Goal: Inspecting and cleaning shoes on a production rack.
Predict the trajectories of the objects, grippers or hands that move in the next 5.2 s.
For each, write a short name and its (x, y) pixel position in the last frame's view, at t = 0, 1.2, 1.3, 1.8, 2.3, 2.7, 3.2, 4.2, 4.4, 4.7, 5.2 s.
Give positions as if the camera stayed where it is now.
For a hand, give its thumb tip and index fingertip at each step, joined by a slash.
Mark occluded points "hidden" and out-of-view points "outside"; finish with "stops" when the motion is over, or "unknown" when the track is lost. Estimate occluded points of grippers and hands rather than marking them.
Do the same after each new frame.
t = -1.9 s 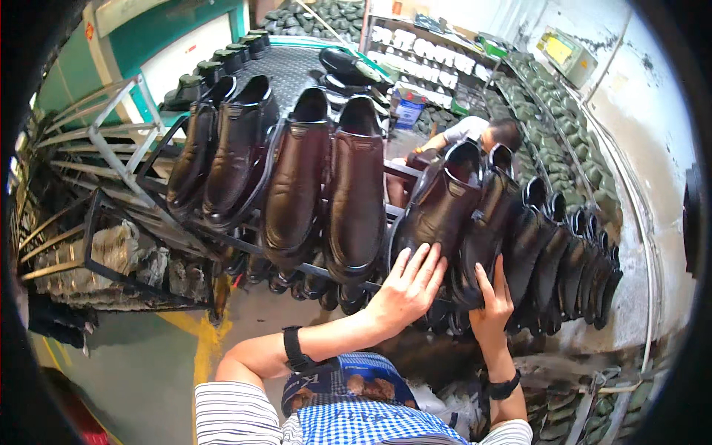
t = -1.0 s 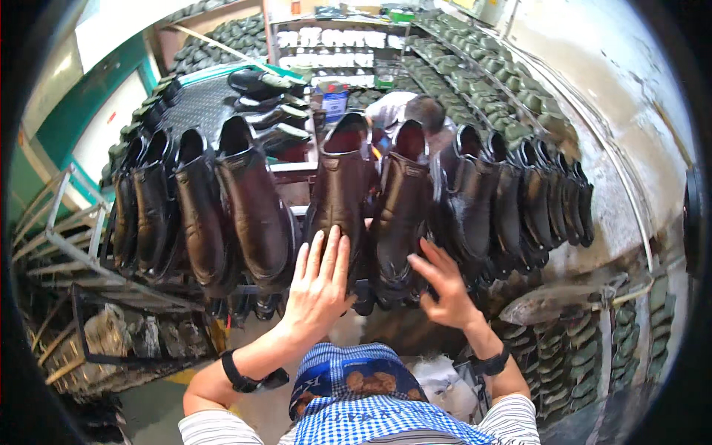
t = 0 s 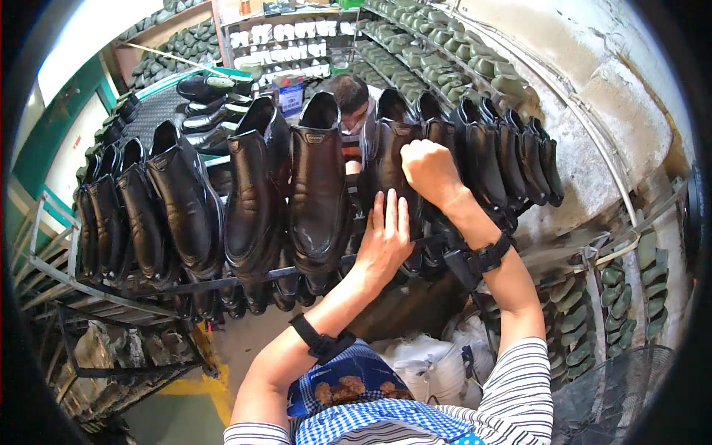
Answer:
left hand: (408, 240)/(400, 201) (403, 242)/(397, 194) (404, 241)/(396, 195) (404, 243)/(394, 196) (422, 237)/(418, 201) (434, 235)/(441, 193) (429, 228)/(442, 191) (407, 150)/(395, 131) (412, 140)/(392, 135) (404, 125)/(389, 138) (407, 134)/(393, 136)
right hand: (407, 163)/(411, 162) (416, 167)/(417, 156) (413, 161)/(414, 155) (424, 112)/(425, 109) (422, 166)/(418, 151) (417, 139)/(417, 136) (421, 130)/(421, 123) (384, 244)/(392, 212) stops

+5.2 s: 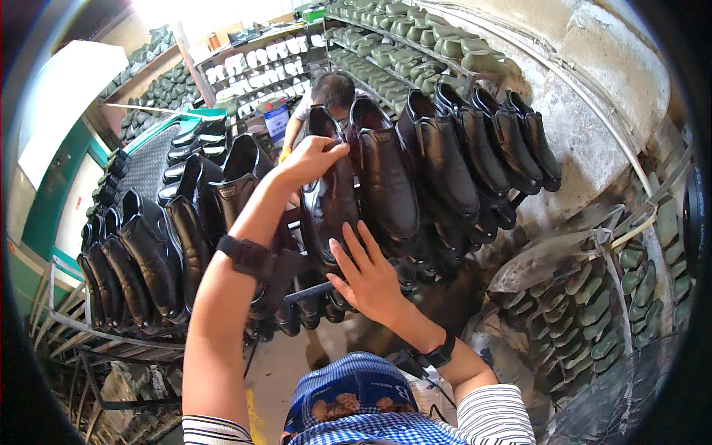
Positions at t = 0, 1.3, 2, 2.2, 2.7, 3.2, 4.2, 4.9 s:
black leather slip-on shoe: (192, 231) (192, 231) (192, 231) (192, 231) (192, 231) (192, 231) (192, 231) (207, 230)
black leather slip-on shoe: (239, 192) (247, 225) (274, 199) (277, 203) (287, 200) (284, 206) (254, 224) (254, 224)
left hand: (347, 151)/(338, 155) (288, 315)/(266, 271) (304, 289)/(302, 262) (305, 288)/(302, 260) (309, 285)/(305, 259) (310, 290)/(303, 259) (262, 302)/(231, 269) (258, 284)/(217, 255)
right hand: (333, 279)/(338, 245) (302, 226)/(297, 201) (266, 212)/(278, 207) (263, 218)/(278, 215) (260, 218)/(276, 217) (254, 227)/(246, 205) (243, 206)/(253, 200) (220, 183)/(223, 173)

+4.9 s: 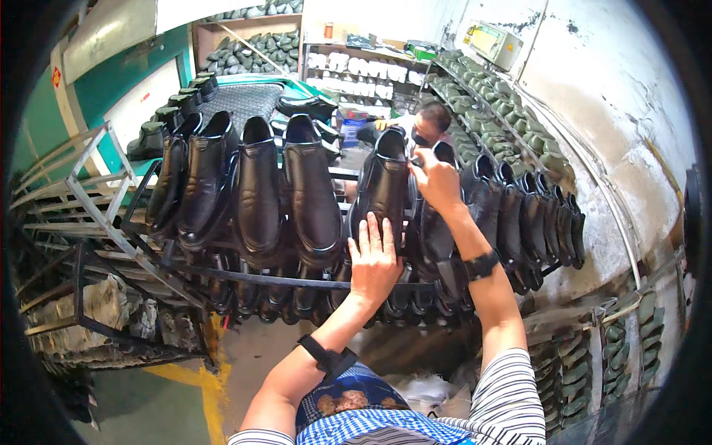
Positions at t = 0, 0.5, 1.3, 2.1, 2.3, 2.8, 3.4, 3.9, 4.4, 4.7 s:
black leather slip-on shoe: (382, 195) (376, 193) (378, 196) (380, 199) (381, 199) (380, 199) (361, 195) stops
left hand: (395, 259)/(380, 219) (394, 257)/(382, 220) (395, 255)/(377, 218) (394, 256)/(377, 219) (394, 256)/(377, 218) (393, 256)/(375, 217) (338, 267)/(330, 226) (348, 272)/(341, 232) (342, 264)/(340, 233) (340, 267)/(336, 232)
right hand: (411, 165)/(414, 159) (393, 196)/(393, 196) (404, 189)/(411, 201) (409, 192)/(405, 198) (408, 193)/(403, 197) (408, 223)/(409, 235) (335, 194)/(328, 186) (319, 187)/(328, 191) (320, 214)/(328, 227) (302, 199)/(298, 180)

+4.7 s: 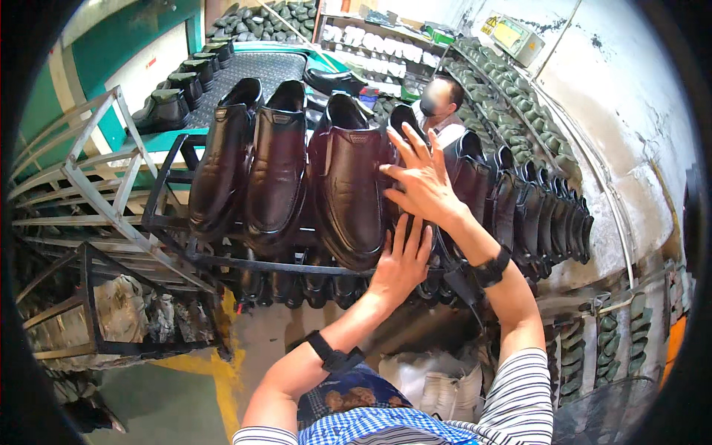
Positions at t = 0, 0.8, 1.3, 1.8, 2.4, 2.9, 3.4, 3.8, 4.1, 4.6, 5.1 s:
black leather slip-on shoe: (348, 186) (348, 186) (347, 175) (347, 182) (351, 182) (353, 182) (328, 176) (332, 181) (339, 175) (349, 168) (352, 174)
left hand: (422, 262)/(426, 229) (423, 263)/(424, 227) (367, 270)/(377, 230) (355, 276)/(375, 238) (360, 274)/(377, 235) (360, 273)/(376, 236) (347, 268)/(346, 227) (345, 268)/(344, 227) (350, 267)/(352, 226) (350, 266)/(364, 230) (290, 245)/(248, 202)
right hand: (391, 194)/(388, 173) (450, 136)/(444, 134) (408, 174)/(404, 163) (365, 177)/(368, 178) (365, 181)/(375, 180) (370, 183)/(369, 183) (388, 178)/(385, 175) (360, 160)/(360, 156) (366, 170)/(376, 162) (377, 131)/(383, 126) (394, 152)/(392, 144)

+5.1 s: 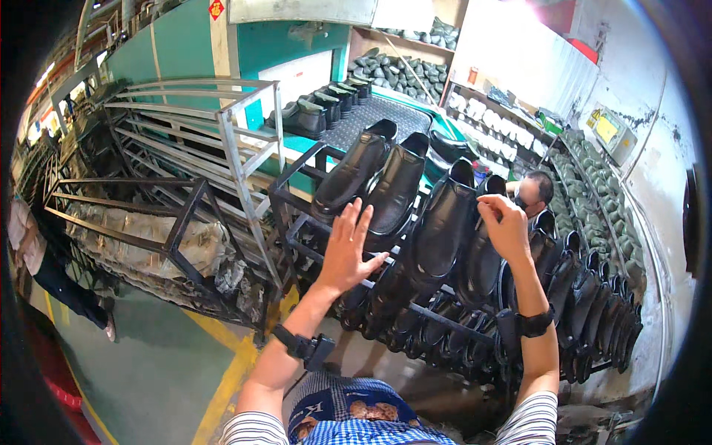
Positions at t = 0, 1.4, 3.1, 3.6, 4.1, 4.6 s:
black leather slip-on shoe: (354, 170) (354, 170) (354, 170) (319, 167) (327, 169) (327, 168)
black leather slip-on shoe: (396, 191) (399, 206) (397, 191) stops
left hand: (383, 251)/(368, 205) (381, 264)/(393, 225) (366, 262)/(390, 224) (310, 205)/(281, 169) (313, 209)/(291, 175) (314, 209)/(291, 174)
right hand: (482, 205)/(482, 200) (391, 198)/(390, 192) (386, 216)/(387, 230) (335, 176)/(343, 178) (347, 170)/(355, 172) (329, 157)/(334, 161)

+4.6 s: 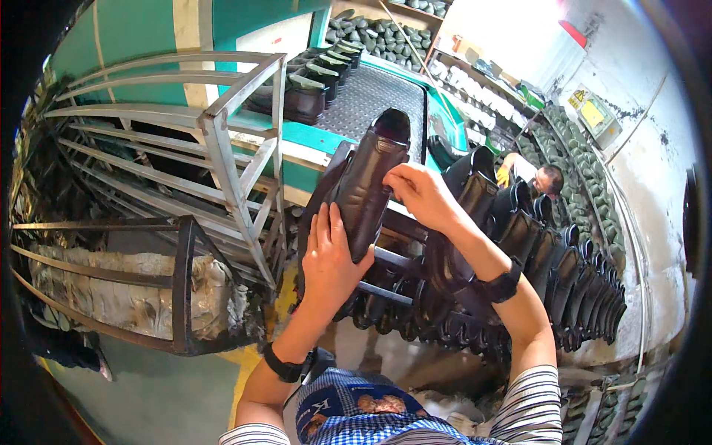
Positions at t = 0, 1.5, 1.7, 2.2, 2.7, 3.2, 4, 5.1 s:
black leather slip-on shoe: (367, 184) (372, 186) (370, 192) (366, 212) stops
black leather slip-on shoe: (462, 217) (451, 230) (450, 229) (446, 242) stops
left hand: (365, 247)/(332, 204) (375, 243)/(338, 205) (364, 250)/(331, 214) (299, 399)/(295, 390) (303, 414)/(300, 410) (323, 280)/(319, 280) (323, 273)/(318, 280) (347, 290)/(345, 263)
right hand: (388, 180)/(389, 182) (427, 311)/(435, 273) (427, 318)/(439, 290) (415, 394)/(414, 390) (419, 379)/(417, 370) (412, 378)/(413, 369) (381, 340)/(380, 332) (383, 250)/(384, 235)

